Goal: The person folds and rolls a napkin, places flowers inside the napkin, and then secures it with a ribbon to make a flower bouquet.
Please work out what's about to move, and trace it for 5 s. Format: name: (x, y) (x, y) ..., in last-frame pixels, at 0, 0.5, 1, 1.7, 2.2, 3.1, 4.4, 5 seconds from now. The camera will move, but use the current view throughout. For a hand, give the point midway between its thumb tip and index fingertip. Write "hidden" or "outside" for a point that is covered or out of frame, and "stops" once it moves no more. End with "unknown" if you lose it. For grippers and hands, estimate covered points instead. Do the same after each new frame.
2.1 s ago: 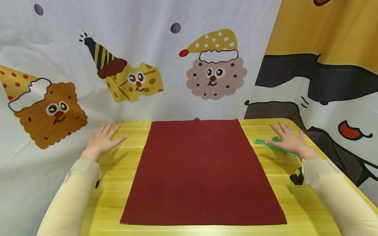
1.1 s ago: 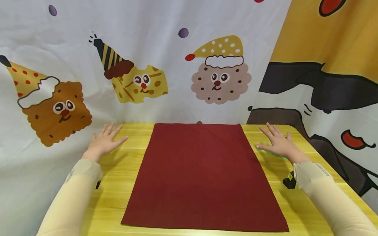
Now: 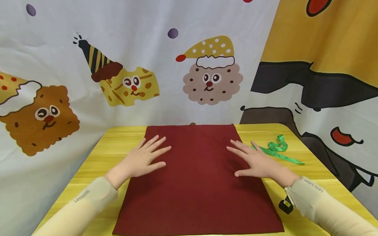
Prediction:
left hand: (169, 157) (196, 192) (204, 223) (197, 233) (197, 232) (198, 231) (197, 225) (195, 221)
right hand: (233, 162) (229, 189) (245, 224) (259, 232) (261, 226) (257, 210) (256, 176) (249, 166)

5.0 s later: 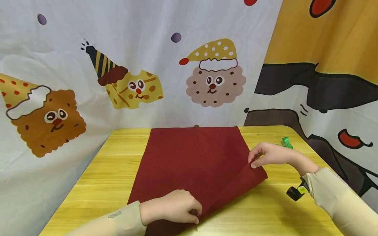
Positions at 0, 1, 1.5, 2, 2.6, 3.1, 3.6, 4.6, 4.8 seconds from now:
dark red cloth napkin: (195, 172) (194, 172) (192, 171) (191, 171) (190, 171) (190, 170) (189, 170) stops
left hand: (197, 223) (194, 215) (191, 212) (189, 209) (186, 205) (184, 202) (182, 198) (177, 187) (176, 186)
right hand: (252, 168) (237, 152) (229, 147) (224, 143) (220, 139) (216, 136) (212, 133) (207, 128) (205, 128)

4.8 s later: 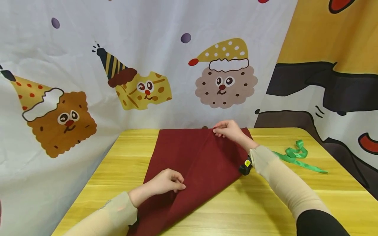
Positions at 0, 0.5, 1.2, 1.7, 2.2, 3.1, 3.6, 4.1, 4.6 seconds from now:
dark red cloth napkin: (195, 172) (193, 170) (190, 170) (188, 168) (186, 168) (182, 166) (181, 166) (179, 165) (178, 165)
left hand: (185, 189) (182, 183) (176, 180) (172, 178) (168, 177) (161, 174) (159, 171) (156, 169) (154, 168)
right hand: (214, 130) (208, 127) (199, 126) (192, 125) (186, 125) (179, 123) (177, 120) (176, 119) (173, 118)

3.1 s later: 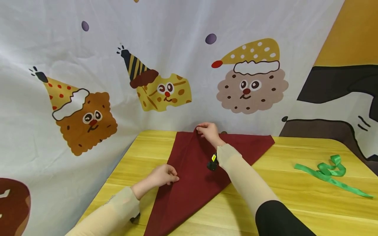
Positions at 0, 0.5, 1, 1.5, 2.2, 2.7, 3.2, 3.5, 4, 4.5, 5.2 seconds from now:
dark red cloth napkin: (200, 173) (199, 173) (197, 172) (196, 170) (195, 169) stops
left hand: (178, 180) (176, 176) (173, 173) (171, 172) (169, 172) stops
right hand: (198, 127) (196, 124) (195, 122) (192, 122) (190, 123) (189, 125) (188, 127) (188, 127) (187, 126) (186, 128) (184, 133)

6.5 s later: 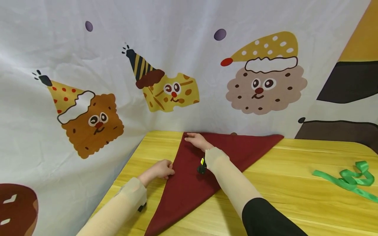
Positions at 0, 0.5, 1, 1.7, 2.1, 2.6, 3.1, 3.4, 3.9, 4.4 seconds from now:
left hand: (173, 172) (173, 172) (173, 173) (179, 190) (172, 208) (163, 223) (158, 222) (156, 222) (157, 223) (154, 225)
right hand: (187, 136) (186, 137) (193, 157) (200, 194) (184, 214) (169, 228) (169, 229) (170, 232) (170, 231) (172, 227)

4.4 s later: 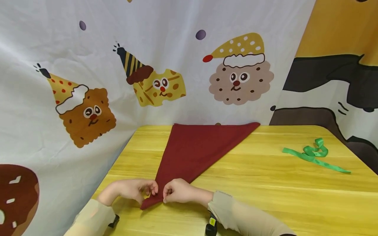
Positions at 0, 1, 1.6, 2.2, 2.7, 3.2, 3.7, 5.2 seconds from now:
left hand: (149, 201) (153, 195) (159, 188) (163, 192) (159, 191) (157, 193) (157, 195) (161, 190)
right hand: (165, 202) (166, 200) (166, 197) (171, 189) (171, 194) (170, 194) (171, 196) (171, 198)

